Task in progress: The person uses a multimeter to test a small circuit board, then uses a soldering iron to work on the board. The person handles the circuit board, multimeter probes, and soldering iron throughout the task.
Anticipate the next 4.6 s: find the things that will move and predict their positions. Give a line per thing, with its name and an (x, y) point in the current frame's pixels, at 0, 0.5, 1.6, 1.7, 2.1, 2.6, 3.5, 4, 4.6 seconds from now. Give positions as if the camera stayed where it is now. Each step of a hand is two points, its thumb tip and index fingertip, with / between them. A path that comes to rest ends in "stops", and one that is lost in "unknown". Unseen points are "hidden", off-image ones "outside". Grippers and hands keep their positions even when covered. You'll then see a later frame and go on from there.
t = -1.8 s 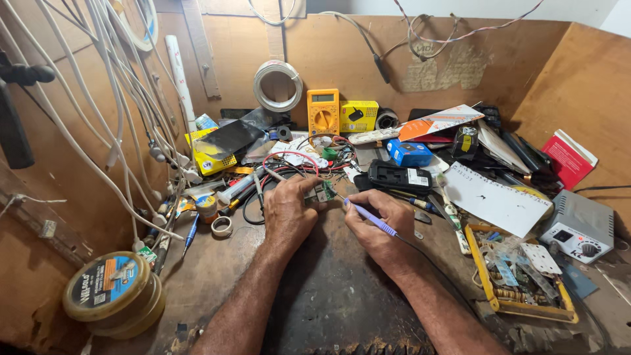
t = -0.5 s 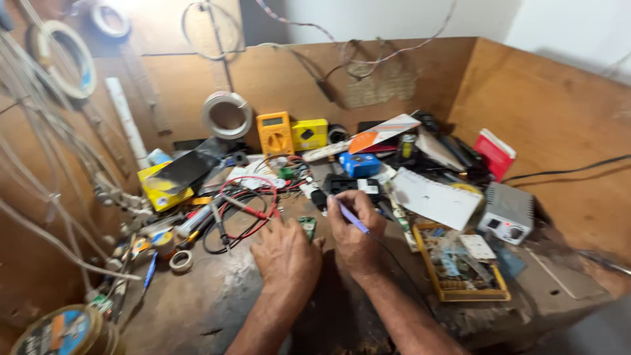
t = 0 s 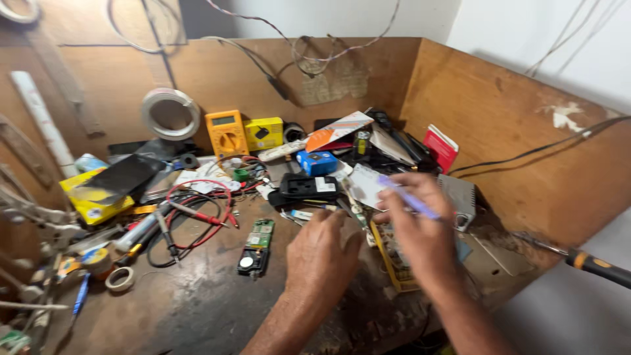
small green phone circuit board: (256, 248) (256, 248) (256, 248) (256, 248) (256, 248) (243, 244) (230, 261) stops
purple soldering iron: (406, 197) (515, 233) (466, 230) stops
red multimeter probe: (197, 214) (197, 214) (197, 214) (197, 214) (192, 213) (196, 208) (204, 199) (205, 153) (228, 179)
black multimeter probe: (167, 235) (167, 235) hidden hidden hidden hidden (192, 215) (184, 204) (143, 206)
left hand: (360, 236)/(343, 214) (399, 251)/(387, 232) (188, 226)/(154, 213) (180, 236)/(145, 218) (186, 210)/(171, 216) (202, 212)/(165, 206) (217, 203)/(212, 196) (216, 204)/(211, 197) (169, 204)/(169, 195)
right hand: (389, 193)/(391, 183) (505, 225)/(509, 226) (450, 223)/(446, 234) (429, 224)/(423, 234) (253, 248)/(281, 222) (246, 258)/(254, 235) (225, 201)/(218, 212) (220, 162)/(215, 173) (242, 195)/(238, 197)

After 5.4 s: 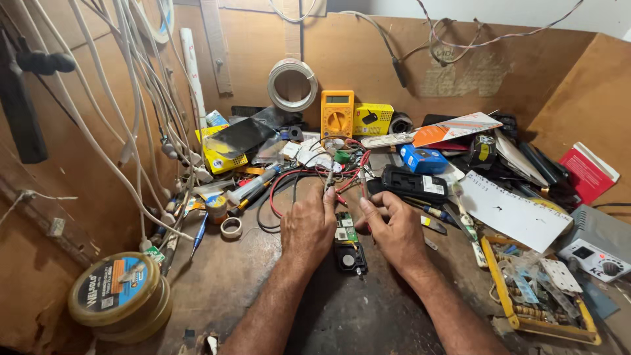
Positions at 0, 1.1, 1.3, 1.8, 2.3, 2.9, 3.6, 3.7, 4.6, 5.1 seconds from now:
small green phone circuit board: (347, 244) (347, 244) (347, 244) (347, 244) (352, 246) (346, 241) (367, 244) (371, 244) (371, 244) (353, 230)
red multimeter probe: (364, 186) (304, 182) (302, 189) (299, 185) stops
black multimeter probe: (329, 181) (280, 151) (279, 156) (275, 168) stops
left hand: (331, 190)/(325, 198) (304, 154)/(286, 160) (299, 178)/(287, 171) (319, 216)/(312, 215) (363, 256)/(333, 224) (347, 254)/(332, 216) (402, 256)/(386, 218) (436, 259)/(418, 217) (444, 261)/(442, 228) (352, 242)/(336, 220)
right hand: (362, 201)/(365, 209) (371, 198)/(374, 202) (372, 198)/(375, 204) (370, 200)/(375, 208) (370, 198)/(374, 211) (369, 196)/(372, 211) (511, 207)/(515, 212) (581, 229)/(595, 237) (594, 265)/(612, 279) (424, 227)/(428, 225)

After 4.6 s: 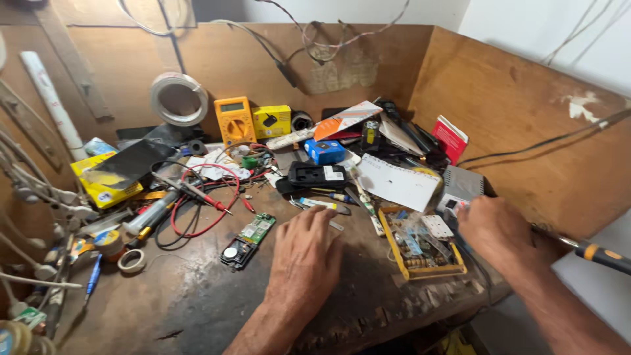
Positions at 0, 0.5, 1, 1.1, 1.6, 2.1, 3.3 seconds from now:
small green phone circuit board: (247, 241) (247, 234) (238, 233) (239, 234) (239, 230) (234, 220) (231, 210)
small dark blue and yellow screwdriver: (334, 196) (334, 197) (335, 198) (334, 199) (346, 188) (289, 209) (271, 217)
left hand: (336, 241)/(330, 212) (262, 245)/(243, 228) (251, 244)/(240, 220) (252, 243)/(243, 220) (250, 239)/(241, 209) (250, 227)/(232, 211) (243, 222)/(230, 198)
right hand: (460, 211)/(475, 219) (324, 214)/(329, 211) (341, 208)/(348, 198) (339, 206)/(345, 199) (346, 193)/(351, 186) (275, 206)/(277, 199) (263, 219)/(267, 212)

